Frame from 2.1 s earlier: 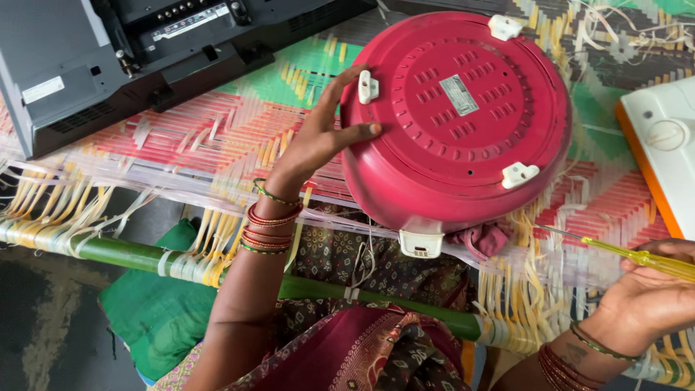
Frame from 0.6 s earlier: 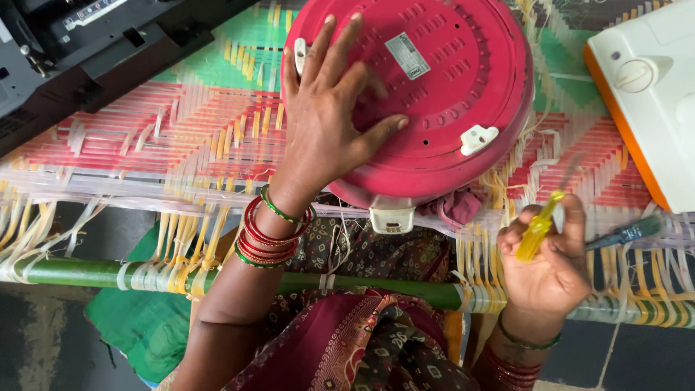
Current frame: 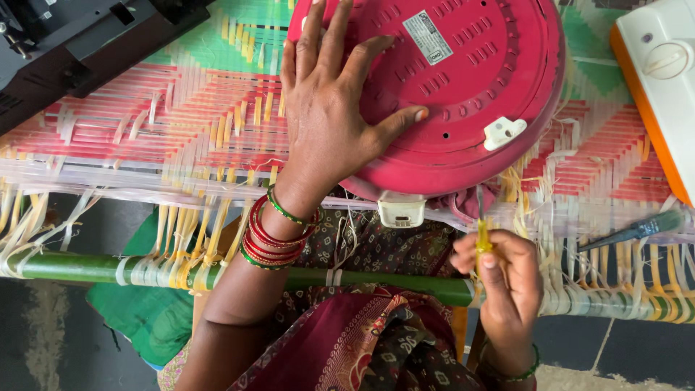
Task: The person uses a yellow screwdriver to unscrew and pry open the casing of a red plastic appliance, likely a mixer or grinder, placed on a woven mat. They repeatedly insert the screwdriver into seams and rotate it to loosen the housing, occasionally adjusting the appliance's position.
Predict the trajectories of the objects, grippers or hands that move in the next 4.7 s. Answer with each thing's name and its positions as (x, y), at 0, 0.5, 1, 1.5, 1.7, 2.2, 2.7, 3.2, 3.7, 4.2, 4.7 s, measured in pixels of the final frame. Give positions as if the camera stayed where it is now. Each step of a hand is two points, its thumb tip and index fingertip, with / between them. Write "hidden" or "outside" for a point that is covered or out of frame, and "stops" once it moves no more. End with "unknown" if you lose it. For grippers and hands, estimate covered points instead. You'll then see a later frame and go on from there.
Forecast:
yellow screwdriver: (482, 230) (500, 211) (504, 208) (504, 209) (512, 206) (508, 206) (509, 203) (507, 206) (503, 206) (493, 213) (484, 219)
right hand: (489, 257)/(484, 240) (502, 243)/(510, 215) (506, 243)/(508, 222) (511, 243)/(511, 217) (515, 238)/(522, 209) (513, 241)/(516, 212) (514, 235)/(517, 209) (512, 240)/(514, 212) (510, 240)/(510, 209) (500, 247)/(502, 217) (489, 252)/(495, 223)

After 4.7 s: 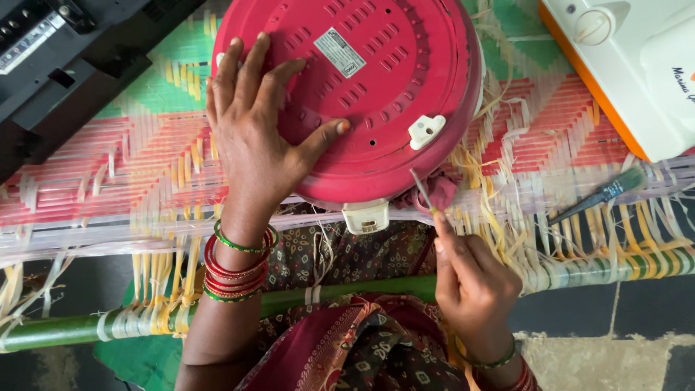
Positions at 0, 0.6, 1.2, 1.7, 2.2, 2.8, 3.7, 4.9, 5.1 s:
yellow screwdriver: (434, 212) (455, 198) (439, 209) (438, 204) (423, 214) (445, 200) (463, 187) (467, 180) (448, 202)
right hand: (447, 242)/(443, 214) (470, 227)/(466, 195) (450, 234)/(443, 215) (448, 230)/(446, 206) (437, 241)/(430, 220) (460, 231)/(453, 201) (475, 226)/(471, 193) (473, 219)/(472, 187) (461, 243)/(457, 211)

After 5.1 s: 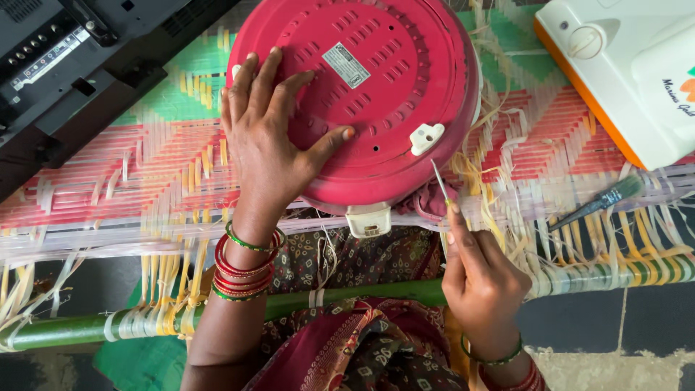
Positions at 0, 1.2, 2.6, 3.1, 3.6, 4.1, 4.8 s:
yellow screwdriver: (448, 202) (470, 185) (438, 213) (441, 213) (452, 206) (443, 209) (434, 219)
right hand: (463, 242)/(457, 210) (482, 220)/(479, 188) (452, 246)/(446, 221) (454, 240)/(446, 220) (464, 235)/(454, 210) (459, 237)/(445, 213) (449, 250)/(443, 219)

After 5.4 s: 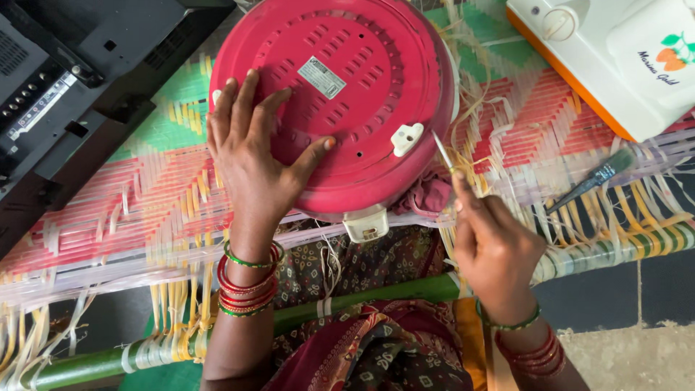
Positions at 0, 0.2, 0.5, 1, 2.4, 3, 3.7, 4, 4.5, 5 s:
red round appliance: (331, 102) (331, 102) (333, 98) (335, 97) (333, 98) (337, 97) (341, 95) (342, 93) (344, 101) (331, 110)
yellow screwdriver: (453, 172) (447, 181) (457, 154) (457, 167) (458, 125) (459, 141) (502, 157) (471, 167) (452, 189) (437, 190)
left hand: (329, 141)/(283, 96) (329, 143)/(285, 98) (329, 142)/(284, 95) (330, 143)/(287, 96) (331, 142)/(287, 98) (333, 141)/(290, 98) (334, 137)/(292, 96) (336, 136)/(294, 94) (332, 131)/(297, 98) (416, 183)/(391, 108)
right hand: (468, 205)/(461, 173) (468, 219)/(455, 181) (468, 190)/(463, 155) (472, 203)/(464, 167) (479, 167)/(467, 132) (474, 185)/(467, 148) (507, 181)/(517, 158) (445, 174)/(462, 161) (435, 202)/(439, 201) (413, 213)/(435, 189)

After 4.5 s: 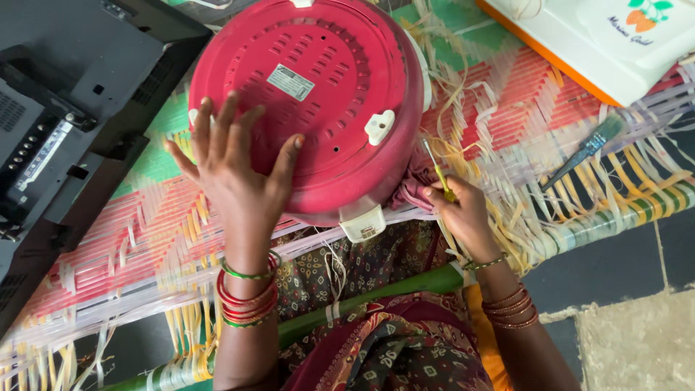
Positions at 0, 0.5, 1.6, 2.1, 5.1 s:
red round appliance: (306, 109) (290, 120) (296, 109) (306, 113) hidden
yellow screwdriver: (441, 176) (423, 180) outside (484, 202) (489, 178)
pink cloth: (416, 189) (408, 189) (654, 251) (595, 221) (613, 198)
left hand: (300, 139)/(260, 113) (388, 178)/(347, 109) (374, 171)/(335, 115) (375, 176)/(337, 117) unknown
right hand: (426, 191)/(430, 190) (403, 207)/(421, 179) outside (481, 212)/(489, 204) (495, 195)/(515, 188)

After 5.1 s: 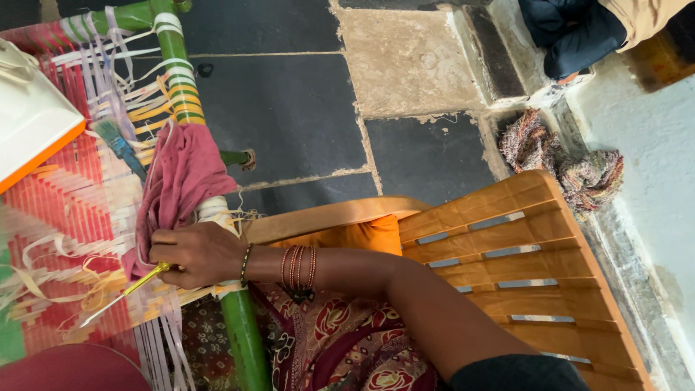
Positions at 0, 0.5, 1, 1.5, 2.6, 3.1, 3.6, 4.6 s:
yellow screwdriver: (136, 286) (114, 273) outside outside outside outside outside outside
pink cloth: (179, 185) (203, 188) outside outside (98, 300) stops
right hand: (163, 277)/(156, 260) (120, 287)/(120, 264) outside outside outside (108, 390)/outside outside outside

